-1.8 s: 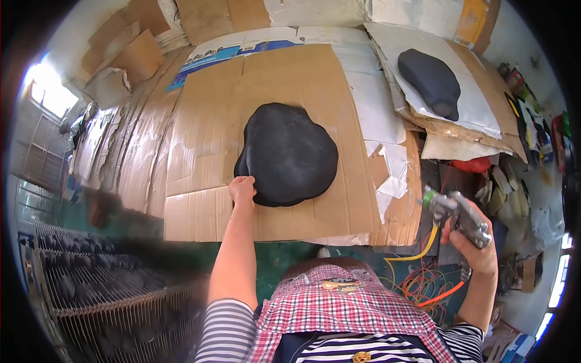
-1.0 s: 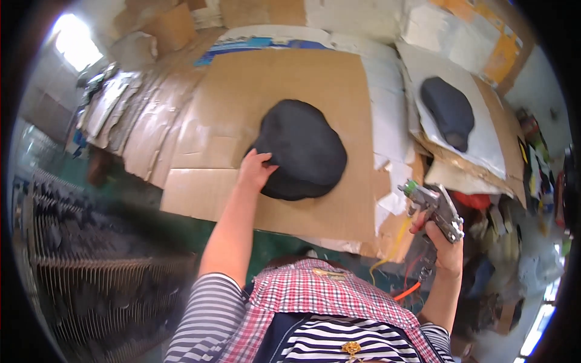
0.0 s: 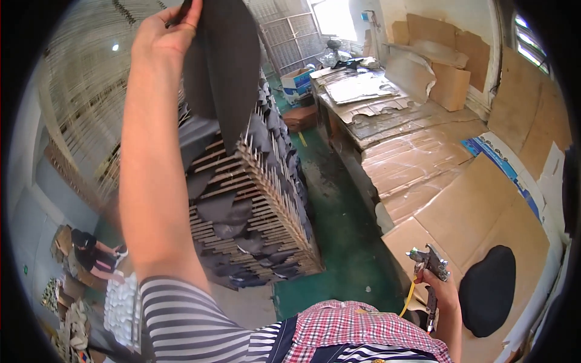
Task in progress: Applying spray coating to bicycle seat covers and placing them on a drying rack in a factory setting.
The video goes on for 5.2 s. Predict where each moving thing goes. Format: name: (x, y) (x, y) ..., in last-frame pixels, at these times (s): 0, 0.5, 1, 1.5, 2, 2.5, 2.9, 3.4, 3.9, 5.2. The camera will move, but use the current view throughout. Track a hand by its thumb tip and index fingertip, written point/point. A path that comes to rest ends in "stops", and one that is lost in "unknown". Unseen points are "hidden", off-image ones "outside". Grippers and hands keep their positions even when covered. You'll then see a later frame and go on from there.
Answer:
metal spray gun: (430, 263) (408, 235) (389, 225) (452, 300) hidden hidden hidden hidden hidden hidden
black seat cover: (225, 64) (212, 60) (224, 99) stops
left hand: (169, 14)/(179, 5) (177, 38)/(179, 35) (175, 92)/(169, 97) (274, 110)/(277, 82) (414, 272)/(420, 260) (410, 286)/(414, 277) (404, 285)/(407, 277) (427, 297)/(429, 288) (433, 290)/(435, 285) (469, 281)/(466, 279)
right hand: (425, 272)/(423, 268) (399, 243)/(402, 238) (380, 233)/(382, 224) (440, 310)/(451, 293) outside outside unknown

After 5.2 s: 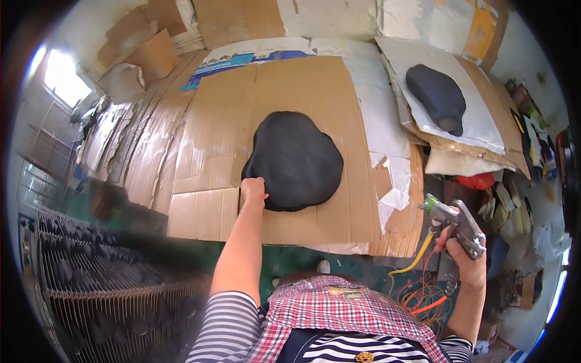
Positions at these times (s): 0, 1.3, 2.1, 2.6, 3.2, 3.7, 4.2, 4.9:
metal spray gun: (456, 222) (186, 221) (122, 214) (121, 199) (112, 217) (132, 222) (333, 239) (373, 274)
black seat cover: (294, 160) (46, 310) hidden hidden (35, 237) hidden hidden hidden
right hand: (448, 242)/(452, 208) (189, 224)/(193, 224) (122, 217)/(125, 219) (122, 205)/(123, 203) (112, 222)/(112, 221) (130, 231)/(134, 225) (316, 256)/(328, 232) (363, 296)/(372, 260)

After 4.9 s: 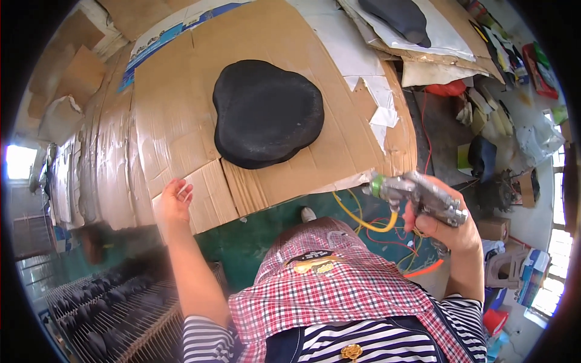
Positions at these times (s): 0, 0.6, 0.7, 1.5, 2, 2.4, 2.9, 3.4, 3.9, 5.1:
metal spray gun: (418, 195) (433, 162) (441, 154) (464, 129) (463, 118) (466, 156) (462, 155) (473, 152) (482, 179) (474, 158)
black seat cover: (268, 113) (268, 113) (268, 113) (268, 113) (268, 113) (271, 108) (268, 108) (249, 112) (161, 227) (185, 223)
left hand: (174, 180)/(176, 178) (189, 225)/(189, 221) (193, 221)/(192, 217) (232, 172)/(231, 169) (241, 148)/(228, 147) (236, 150)/(233, 150) (240, 146)/(236, 146) (189, 128)/(187, 121) (111, 243)/(110, 238) (134, 245)/(133, 238)
right hand: (420, 223)/(409, 181) (427, 193)/(422, 172) (434, 182)/(428, 170) (466, 150)/(456, 122) (466, 146)/(453, 107) (474, 176)/(461, 136) (472, 182)/(455, 138) (481, 176)/(466, 135) (485, 207)/(477, 163) (474, 186)/(466, 143)

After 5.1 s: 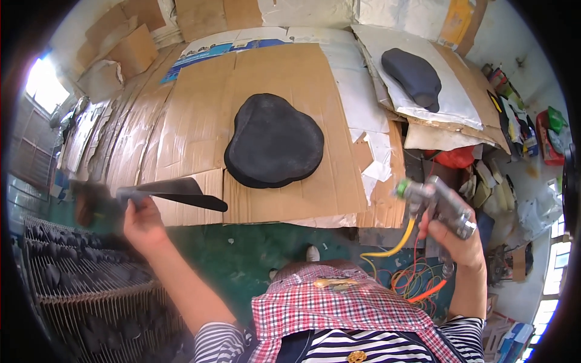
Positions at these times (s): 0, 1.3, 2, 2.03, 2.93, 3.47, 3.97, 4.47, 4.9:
metal spray gun: (438, 203) (434, 205) (344, 142) (328, 149) stops
black seat cover: (174, 192) (188, 202) (135, 203) (127, 208) (90, 204) (59, 207) (55, 203) (19, 189) hidden
left hand: (126, 202)/(128, 196) (144, 205)/(142, 196) (102, 209)/(97, 205) (99, 212)/(93, 209) (61, 288)/(53, 298) (57, 296)/(51, 316) unknown
right hand: (430, 225)/(428, 186) (431, 228)/(428, 190) (335, 127)/(342, 107) (311, 138)/(314, 122) (80, 189)/(79, 180) (56, 200)/(57, 195) (52, 191)/(52, 187) unknown

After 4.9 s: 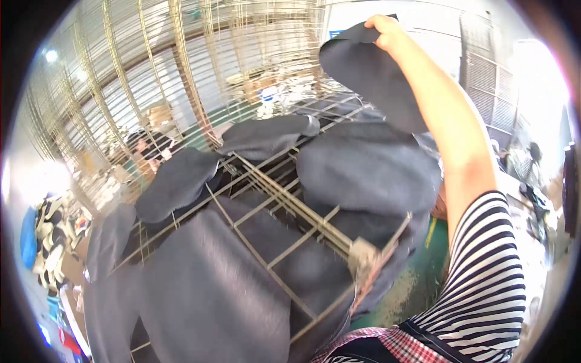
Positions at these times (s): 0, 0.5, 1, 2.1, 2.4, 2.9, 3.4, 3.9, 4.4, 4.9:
black seat cover: (374, 74) (331, 91) stops
right hand: (364, 15)/(366, 15) (377, 64)/(381, 67) (476, 116)/(474, 98) unknown

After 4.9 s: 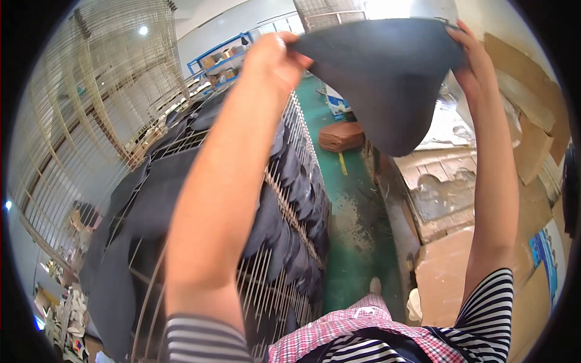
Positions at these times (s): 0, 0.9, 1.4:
black seat cover: (386, 74) (249, 67) (252, 77)
left hand: (290, 34)/(298, 32) (216, 70)/(208, 72) (150, 42)/(143, 47)
right hand: (450, 28)/(452, 22) (260, 61)/(262, 52) (278, 56)/(278, 49)

